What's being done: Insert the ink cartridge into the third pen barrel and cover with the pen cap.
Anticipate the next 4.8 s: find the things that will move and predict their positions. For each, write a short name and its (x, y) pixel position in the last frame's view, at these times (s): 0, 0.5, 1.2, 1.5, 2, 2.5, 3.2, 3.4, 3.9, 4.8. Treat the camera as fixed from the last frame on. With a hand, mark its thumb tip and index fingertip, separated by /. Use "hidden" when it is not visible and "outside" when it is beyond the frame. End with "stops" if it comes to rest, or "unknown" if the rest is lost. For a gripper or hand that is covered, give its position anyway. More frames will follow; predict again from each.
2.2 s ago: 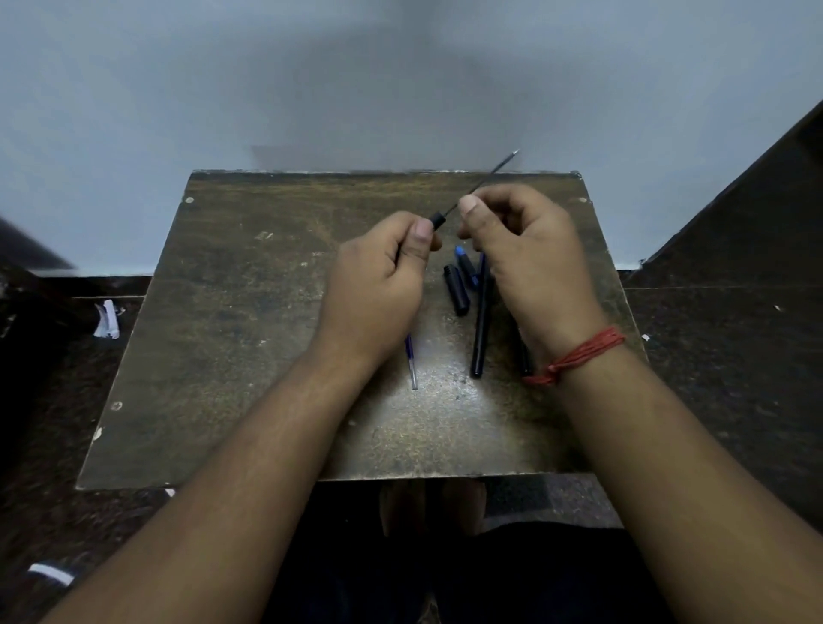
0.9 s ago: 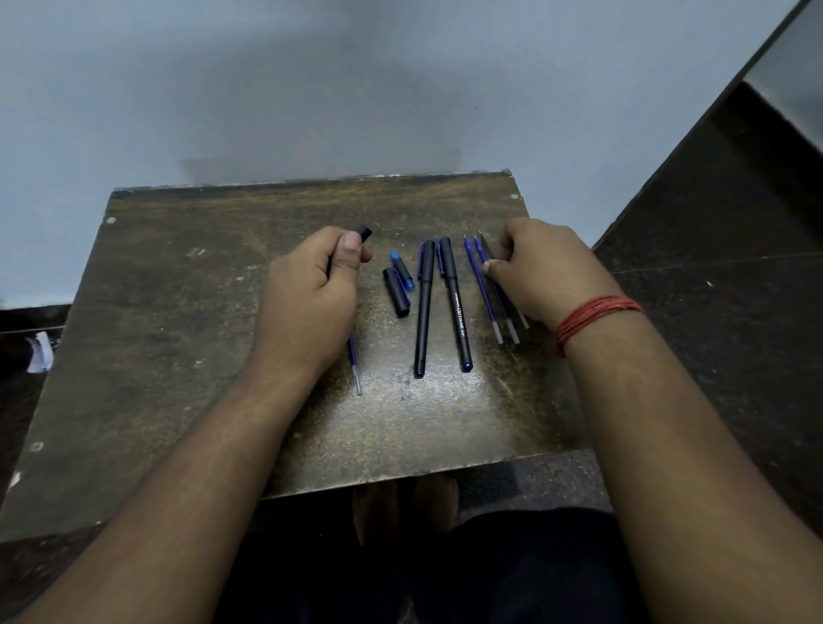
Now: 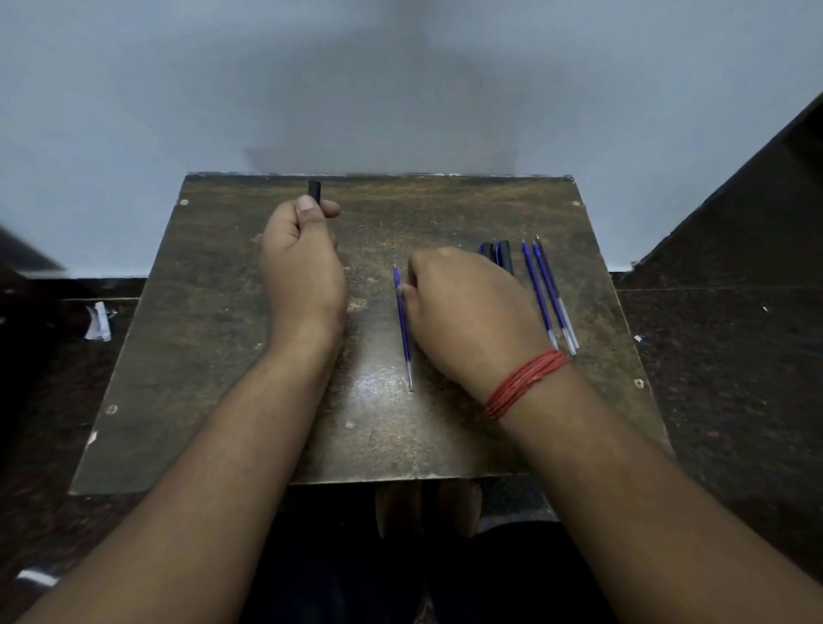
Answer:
black pen barrel: (314, 212) (304, 206) (380, 222) (392, 218) (403, 243) (407, 255) (416, 263) (410, 259) (396, 251) (407, 255)
blue ink cartridge: (404, 327) (367, 284) (401, 270) (405, 272) (504, 205) (508, 206) (460, 228) (457, 226) (439, 209) (453, 218)
black pen grip with blue tip: (459, 268) (459, 268) (459, 268) (459, 268) (459, 268) (459, 268) (459, 268) (459, 268) (459, 268) (522, 195)
left hand: (301, 198)/(337, 210) (291, 196)/(329, 208) (376, 207)/(406, 228) (390, 211)/(413, 235) (414, 230)/(429, 245) (426, 242)/(434, 243) (434, 247)/(442, 250) (429, 242)/(438, 247) (412, 230)/(420, 240) (424, 237)/(432, 246)
right hand: (405, 271)/(411, 276) (380, 288)/(384, 282) (411, 245)/(416, 244) (400, 237)/(408, 232) (520, 196)/(529, 194) (517, 200)/(523, 198) (476, 206)/(470, 210) (475, 200)/(466, 208) (452, 243)/(468, 251) (523, 186)/(538, 176)

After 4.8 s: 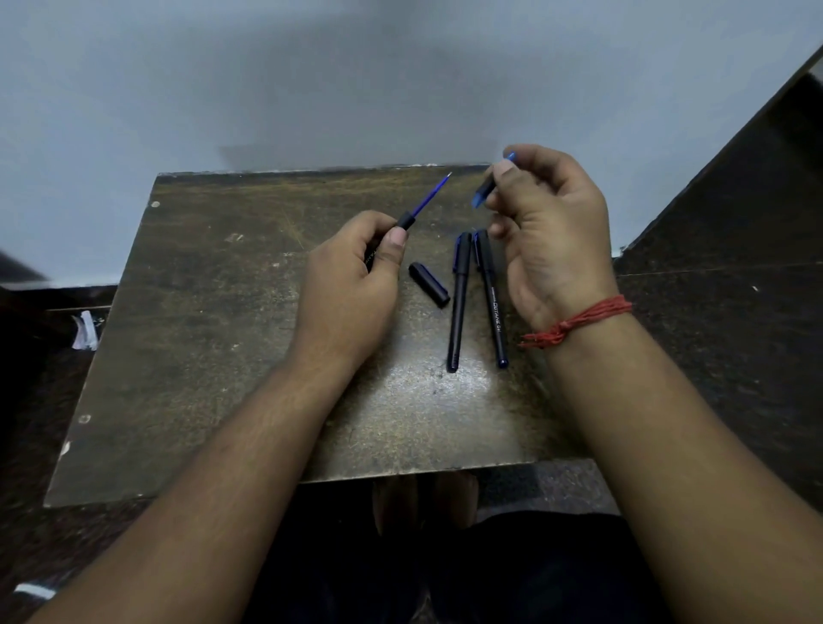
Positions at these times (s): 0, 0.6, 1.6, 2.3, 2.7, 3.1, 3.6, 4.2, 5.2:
blue ink cartridge: (420, 207) (435, 216) hidden hidden hidden hidden hidden hidden hidden
black pen grip with blue tip: (492, 181) (486, 176) (441, 205) (444, 211) (444, 209) (444, 208) (443, 213) (439, 209) (443, 216)
left hand: (397, 229)/(407, 237) (408, 237)/(416, 244) (412, 235)/(416, 241) (417, 238)/(421, 244) (416, 237)/(420, 243) (414, 237)/(421, 243) (417, 239)/(421, 245) (417, 235)/(421, 242) (418, 240)/(418, 250)
right hand: (496, 172)/(509, 161) (497, 172)/(505, 162) (451, 183)/(451, 188) (443, 183)/(458, 205) (452, 184)/(457, 197) (448, 191)/(451, 194) (450, 184)/(463, 205) (458, 178)/(455, 188) (448, 187)/(474, 210)

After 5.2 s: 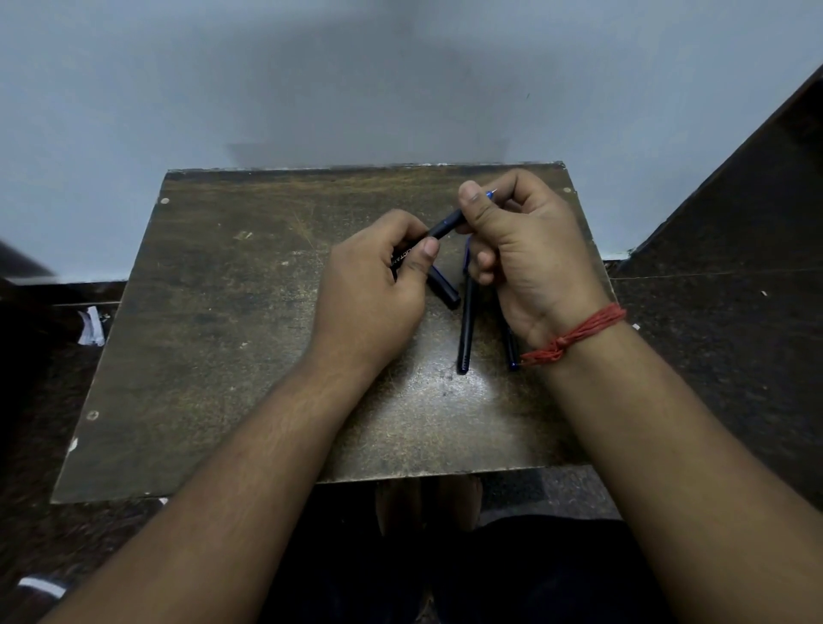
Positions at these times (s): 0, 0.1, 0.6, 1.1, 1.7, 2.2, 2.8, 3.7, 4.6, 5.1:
black pen barrel: (404, 255) (403, 254) (362, 233) (360, 233) (390, 248) (398, 253) (399, 256) (442, 296) (446, 321) (446, 321)
black pen grip with blue tip: (459, 216) (460, 215) (400, 185) (395, 182) (438, 206) (450, 215) hidden hidden hidden hidden
black pen cap with blue clip: (444, 287) (444, 287) (444, 287) (425, 264) (509, 179) (502, 181) (454, 196) (456, 251) stops
black capped pen: (468, 306) (468, 306) (468, 306) (468, 306) (468, 306) (468, 306) (468, 306) (468, 306) (468, 306) (447, 258)
black capped pen with white lettering: (508, 332) (508, 332) (508, 332) (508, 332) (508, 332) (508, 332) (508, 332) (508, 332) (508, 332) (480, 265)
left hand: (429, 240)/(429, 250) (428, 240)/(428, 247) (377, 218)/(383, 226) (371, 218)/(377, 226) (410, 234)/(413, 244) (420, 241)/(423, 247) (413, 241)/(414, 253) (454, 279)/(446, 273) (412, 245)/(399, 228) (388, 254)/(356, 216)
right hand: (462, 186)/(487, 210) (459, 189)/(489, 211) (431, 238)/(446, 235) (419, 255)/(416, 248) (528, 170)/(529, 161) (520, 172)/(524, 160) (468, 187)/(466, 177) (520, 198)/(516, 178) (461, 272)/(483, 237) (452, 290)/(452, 250)

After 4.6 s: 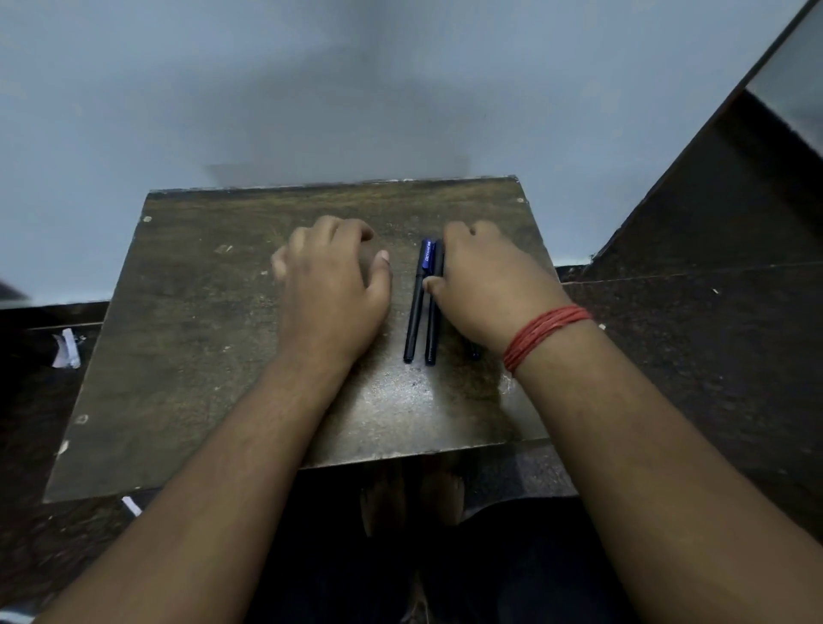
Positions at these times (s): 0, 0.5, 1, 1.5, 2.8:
black capped pen: (435, 306) (406, 259) (262, 271) (219, 368) (219, 368)
black capped pen with white lettering: (473, 345) (430, 251) (274, 273) (169, 429) (169, 429)
blue ink cartridge: (477, 297) (477, 297) (477, 297) (477, 297) (399, 289)
blue ink cartridge: (503, 276) (503, 276) (503, 276) (503, 276) (419, 255)
left hand: (380, 251)/(368, 237) (359, 261)/(329, 227) (250, 281)/(231, 252) (256, 304)/(241, 265) (313, 298)/(295, 262)
right hand: (425, 274)/(444, 243) (418, 291)/(417, 256) (326, 293)/(317, 266) (309, 274)/(320, 250) (423, 284)/(422, 264)

